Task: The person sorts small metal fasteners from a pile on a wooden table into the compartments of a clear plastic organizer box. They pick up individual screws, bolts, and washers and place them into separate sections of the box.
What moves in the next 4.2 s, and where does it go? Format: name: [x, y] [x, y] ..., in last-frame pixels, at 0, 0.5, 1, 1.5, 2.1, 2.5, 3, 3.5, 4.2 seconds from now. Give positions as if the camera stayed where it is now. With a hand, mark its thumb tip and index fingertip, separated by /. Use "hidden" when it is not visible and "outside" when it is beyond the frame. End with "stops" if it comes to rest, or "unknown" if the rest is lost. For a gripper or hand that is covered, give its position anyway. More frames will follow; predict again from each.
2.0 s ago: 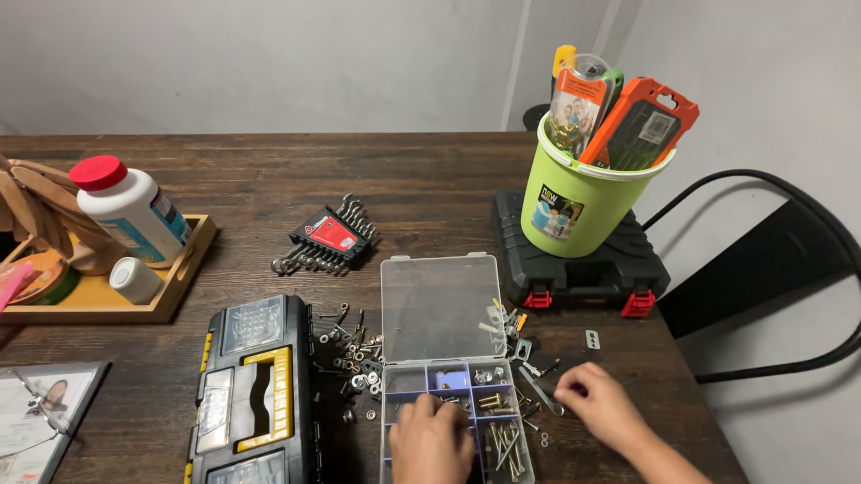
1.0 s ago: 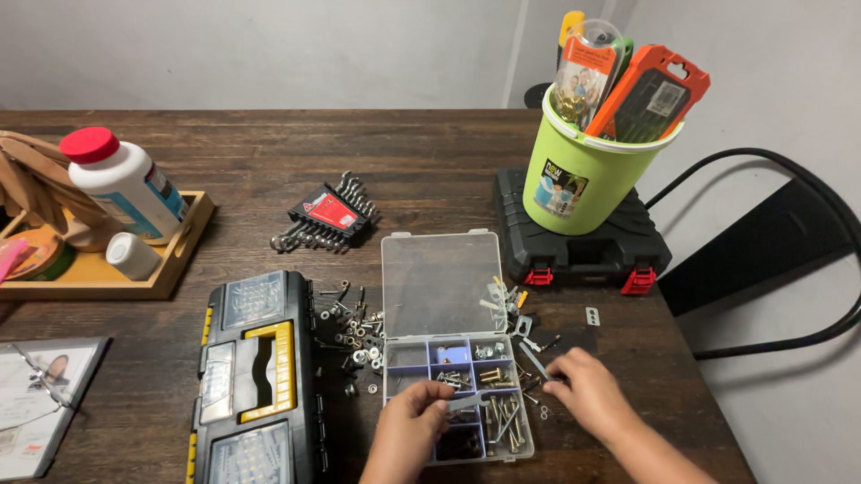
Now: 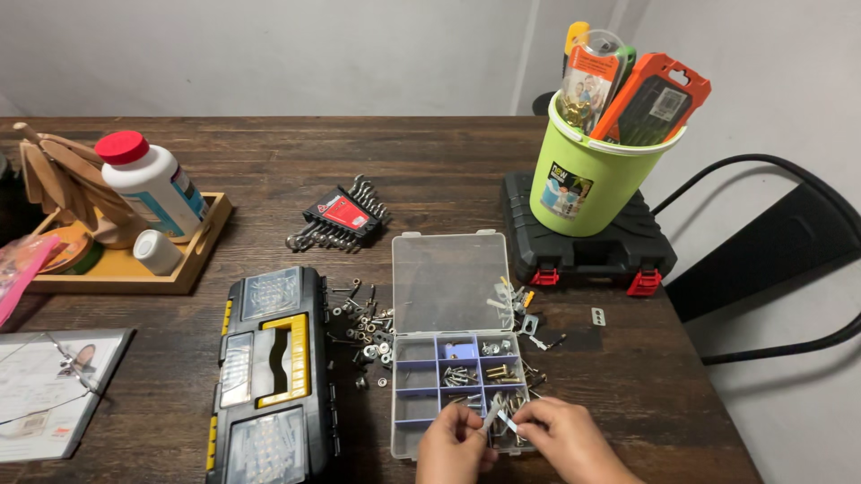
small flat metal wrench: [491, 414] [507, 407] stops
flat silver open-end wrench: [510, 423] [513, 413] [512, 415] [497, 409] [507, 419] stops
left hand: [481, 430]/[479, 425] [497, 420]/[499, 416] [499, 415]/[491, 406] [512, 440]/[514, 431] [496, 429]/[495, 418] [506, 392]/[504, 389] [448, 396]/[449, 387] [450, 406]/[464, 398] [457, 400]/[462, 396]
right hand: [524, 432]/[522, 418] [543, 403]/[539, 396] [547, 387]/[542, 381] [538, 390]/[531, 372] [548, 379]/[547, 374] [516, 399]/[513, 392] [551, 361]/[542, 355] [537, 375]/[534, 356] [522, 363]/[522, 355]

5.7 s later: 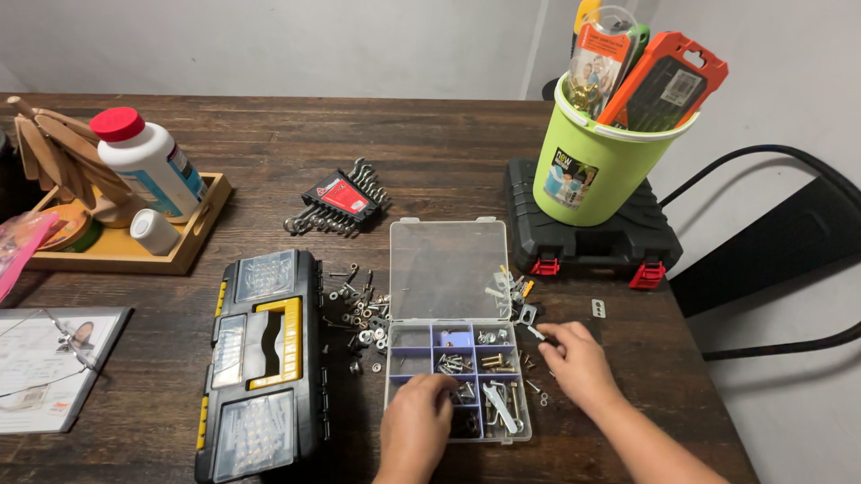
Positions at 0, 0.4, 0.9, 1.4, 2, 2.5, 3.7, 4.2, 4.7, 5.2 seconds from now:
white ribbed wall anchor: [535, 332] [536, 337] [497, 383] [475, 342] hidden hidden hidden hidden hidden hidden
left hand: [445, 394]/[452, 382] [459, 400]/[464, 389] [482, 394]/[477, 367] [487, 345]/[478, 337] [458, 390]/[468, 366] [456, 392]/[464, 371] [421, 433]/[418, 424] [446, 420]/[454, 399] [545, 386]/[540, 382] [516, 361]/[516, 357]
right hand: [543, 347]/[542, 330] [541, 347]/[543, 332] [514, 388]/[514, 384] [548, 349]/[546, 340] [530, 370]/[525, 353] [536, 376]/[536, 369] [552, 387]/[545, 362] [550, 381]/[551, 371] [560, 386]/[556, 376] [553, 363]/[548, 356]

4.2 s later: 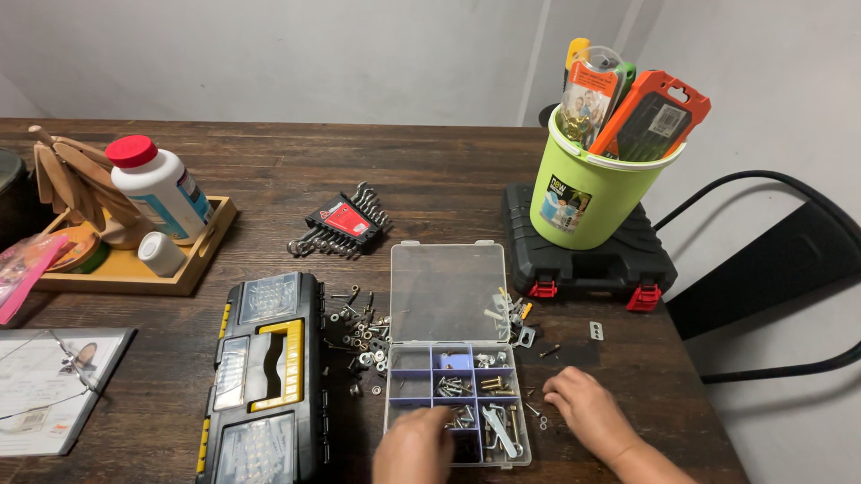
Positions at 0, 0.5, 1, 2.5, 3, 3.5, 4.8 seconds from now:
left hand: [443, 436]/[451, 414] [541, 401]/[537, 398] [513, 377]/[513, 372] [545, 402]/[542, 393] [442, 357]/[441, 358] [426, 360]/[425, 354] [429, 368]/[433, 359]
right hand: [547, 396]/[548, 386] [557, 402]/[553, 392] [550, 378]/[545, 371] [558, 429]/[551, 404] [544, 430]/[546, 421] [543, 417]/[544, 405] [551, 353]/[551, 344]

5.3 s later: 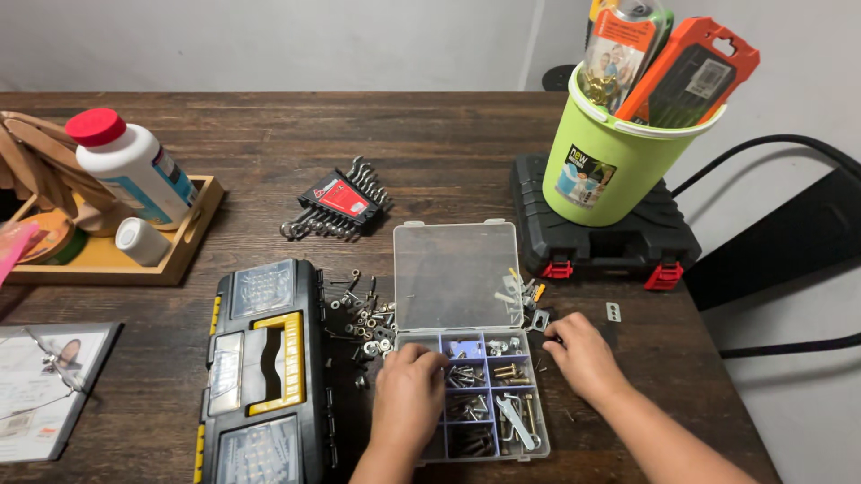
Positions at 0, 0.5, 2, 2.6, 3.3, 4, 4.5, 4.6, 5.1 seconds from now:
black screw: [549, 337] [527, 341] hidden hidden hidden hidden hidden hidden hidden
slotted metal bracket: [540, 320] [540, 320] [540, 320] [540, 320] [540, 320] [540, 320] [540, 320] [530, 330] [509, 334]
left hand: [437, 371]/[441, 361] [451, 383]/[459, 366] [457, 393]/[455, 356] [409, 397]/[407, 374] [380, 453]/[384, 419] [386, 437]/[386, 398] [408, 418]/[408, 376] [413, 413]/[415, 373] [463, 367]/[457, 340]
right hand: [544, 345]/[549, 335] [536, 351]/[528, 341] [539, 380]/[534, 362] [517, 348]/[520, 347] [565, 420]/[563, 403] [487, 361]/[489, 357] [556, 348]/[553, 323] [544, 348]/[537, 320] [510, 351]/[510, 340]

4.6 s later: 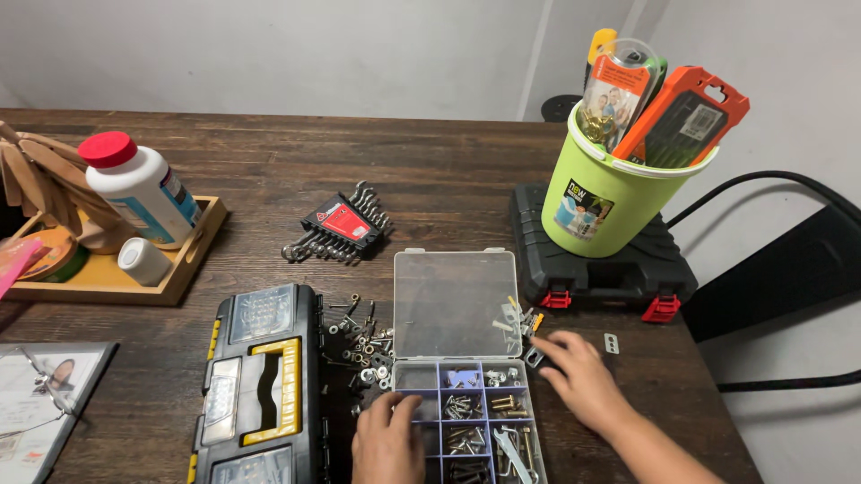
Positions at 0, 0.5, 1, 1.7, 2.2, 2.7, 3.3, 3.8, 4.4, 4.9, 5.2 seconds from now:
small perforated metal plate: [611, 343] [611, 343] [611, 343] hidden hidden [459, 373] [459, 371] [459, 371] [459, 371] hidden hidden
slotted metal bracket: [534, 356] [513, 361] [521, 391] hidden hidden hidden hidden hidden hidden hidden hidden
left hand: [414, 435]/[416, 394] [465, 390]/[459, 362] [477, 388]/[485, 383] [448, 370]/[465, 346] [448, 366]/[460, 353] [448, 380]/[450, 371] [443, 380]/[443, 361] [413, 398]/[412, 378] [407, 391]/[408, 371] [449, 385]/[454, 365] [448, 394]/[450, 369]
right hand: [547, 371]/[540, 343] [513, 374]/[512, 363] [527, 394]/[514, 391] [578, 337]/[581, 319] [610, 346]/[600, 328] [471, 374]/[468, 363] [530, 342]/[520, 298] [532, 351]/[530, 333] [535, 344]/[535, 331] [479, 362]/[482, 346] [530, 316]/[515, 291]

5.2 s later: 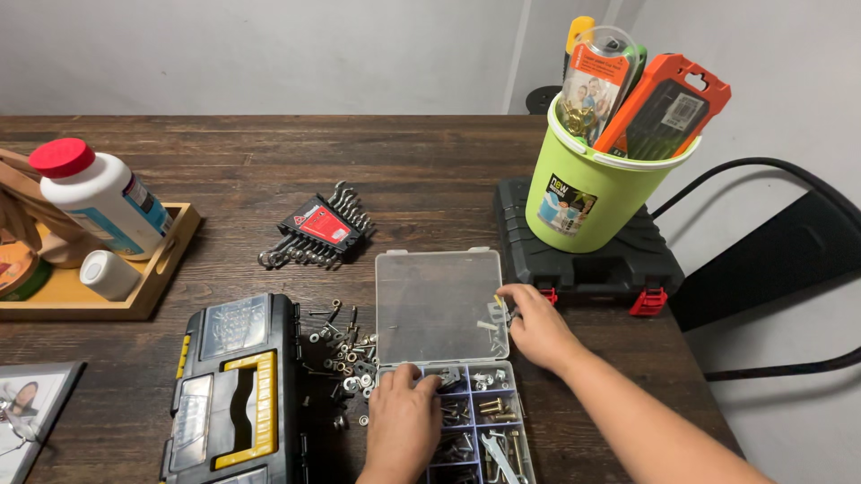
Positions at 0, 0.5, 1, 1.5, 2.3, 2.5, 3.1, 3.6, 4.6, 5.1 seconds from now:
square slotted metal bracket: hidden hidden [525, 335] [525, 335] [525, 335] [525, 335] [525, 335] [525, 335] [526, 334] [447, 378]
left hand: [434, 403]/[437, 377] [430, 403]/[429, 375] [422, 396]/[426, 374] [430, 396]/[428, 379] [435, 424]/[443, 390] [436, 427]/[445, 397] [431, 421]/[439, 399] [433, 405]/[437, 377] [409, 407]/[416, 385] [439, 392]/[435, 371]
right hand: [518, 319]/[502, 293] [511, 340]/[504, 316] [529, 331]/[524, 322] [483, 366]/[475, 355] [478, 407]/[480, 401] [512, 372]/[513, 356] [539, 377]/[538, 369] [472, 389]/[471, 380] [534, 331]/[533, 324] [457, 369]/[449, 360]

